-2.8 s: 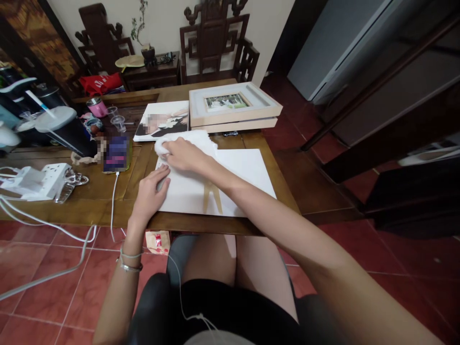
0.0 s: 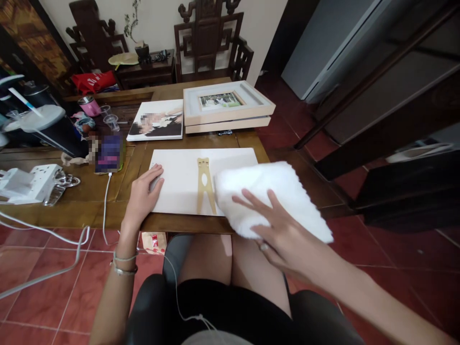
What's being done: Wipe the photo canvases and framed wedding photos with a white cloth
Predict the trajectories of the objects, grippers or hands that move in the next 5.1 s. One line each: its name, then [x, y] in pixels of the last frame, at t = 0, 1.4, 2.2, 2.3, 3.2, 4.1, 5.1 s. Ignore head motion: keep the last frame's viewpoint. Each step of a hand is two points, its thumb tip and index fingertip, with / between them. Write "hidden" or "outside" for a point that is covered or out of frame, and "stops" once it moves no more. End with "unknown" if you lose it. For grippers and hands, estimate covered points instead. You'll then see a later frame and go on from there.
white cloth: [270, 199] [258, 192] [233, 144] [236, 153] [219, 147] [216, 166] [214, 204]
right hand: [264, 238]/[254, 247] [246, 218]/[235, 223] [217, 159]/[213, 161] [221, 174]/[212, 173] [204, 163]/[196, 163] [209, 190]/[197, 189] [191, 242]/[184, 236]

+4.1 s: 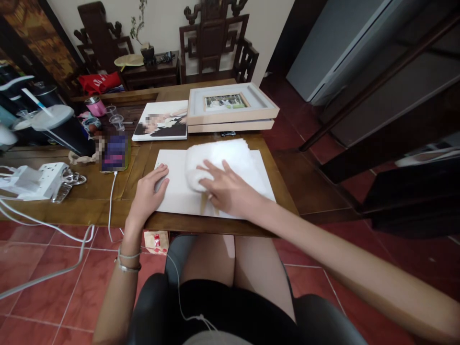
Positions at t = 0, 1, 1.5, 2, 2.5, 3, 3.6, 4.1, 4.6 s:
white cloth: [221, 167] [218, 204] [216, 148] [219, 213] [208, 151] [205, 202] [208, 153] [192, 194] [188, 150]
left hand: [169, 179]/[173, 171] [168, 179]/[172, 171] [168, 179]/[172, 171] [168, 179]/[172, 170] [168, 179]/[172, 171] [166, 180]/[173, 171] [163, 173]/[170, 164] [138, 172]/[154, 155] [167, 176]/[171, 170]
right hand: [213, 191]/[201, 189] [195, 241]/[188, 236] [200, 166]/[191, 161] [196, 256]/[192, 254] [193, 171]/[184, 165] [175, 235]/[176, 233] [188, 171]/[180, 164] [191, 234]/[179, 237] [172, 164]/[168, 167]

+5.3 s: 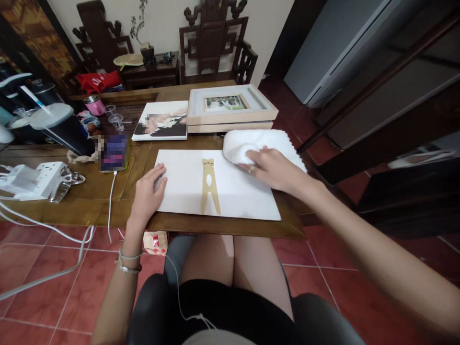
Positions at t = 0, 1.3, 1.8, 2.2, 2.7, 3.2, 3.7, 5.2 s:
white cloth: [262, 150] [283, 214] [257, 143] [277, 206] [257, 155] [273, 207] [252, 157] [229, 190]
right hand: [248, 169]/[251, 173] [284, 251]/[268, 261] [243, 156]/[246, 160] [278, 249]/[266, 258] [240, 171]/[235, 178] [266, 250]/[254, 256] [232, 171]/[226, 174] [212, 229]/[196, 220]

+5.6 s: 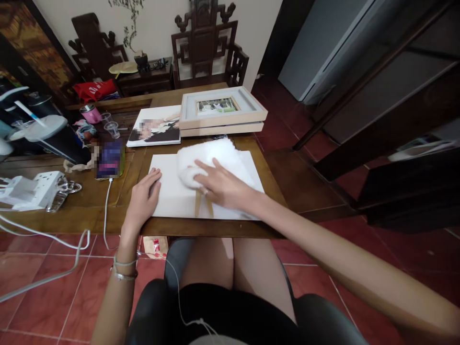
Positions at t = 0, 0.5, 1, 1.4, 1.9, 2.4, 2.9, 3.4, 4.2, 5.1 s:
white cloth: [212, 163] [214, 197] [200, 157] [200, 219] [193, 170] [208, 180] [188, 149] [258, 197] [215, 195] [193, 203]
left hand: [161, 183]/[165, 175] [161, 183]/[165, 175] [158, 183]/[165, 174] [156, 182]/[164, 174] [144, 179]/[152, 165] [153, 179]/[161, 172] [160, 185]/[164, 175] [160, 185]/[164, 175] [161, 184]/[165, 175] [153, 180]/[161, 172]
right hand: [206, 186]/[195, 186] [192, 235]/[181, 227] [182, 176]/[174, 169] [181, 262]/[172, 251] [165, 189]/[160, 185] [199, 202]/[189, 205] [172, 162]/[173, 163] [257, 236]/[240, 237] [199, 232]/[182, 225] [173, 241]/[161, 233]

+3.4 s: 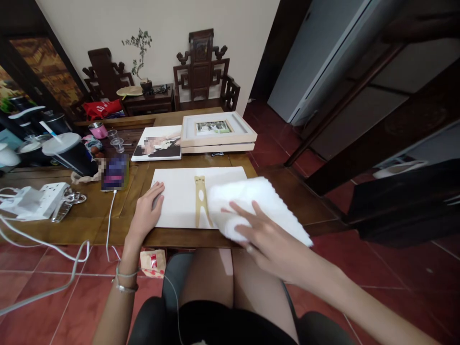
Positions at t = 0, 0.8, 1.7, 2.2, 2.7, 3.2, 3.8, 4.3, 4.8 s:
white cloth: [253, 209] [214, 207] [195, 215] [223, 171] [243, 215] [259, 198] [230, 186] [245, 233] [271, 156]
large dark wedding photo canvas with white back: [204, 197] [204, 197] [204, 197] [204, 197] [204, 197] [203, 197] [193, 195] [193, 195] [167, 218]
right hand: [254, 247]/[238, 248] [200, 242]/[184, 235] [176, 251]/[164, 243] [208, 184]/[202, 186] [252, 241]/[247, 251] [231, 233]/[246, 227] [231, 214]/[233, 226] [215, 175]/[214, 175] [256, 182]/[260, 195]

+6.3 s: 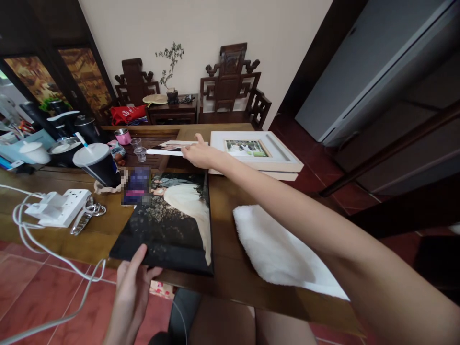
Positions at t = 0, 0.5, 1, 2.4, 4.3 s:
white cloth: [277, 251] [277, 251] [277, 251] [277, 251] [266, 231]
large dark wedding photo canvas with white back: [173, 211] [172, 185] [177, 176] [184, 172] [184, 172]
small white couple photo canvas: [176, 148] [176, 147] [179, 150] [187, 151] [187, 151]
right hand: [189, 155]/[185, 156] [193, 151]/[187, 153] [187, 161]/[182, 157] [299, 158]/[298, 161] [300, 226]/[305, 230]

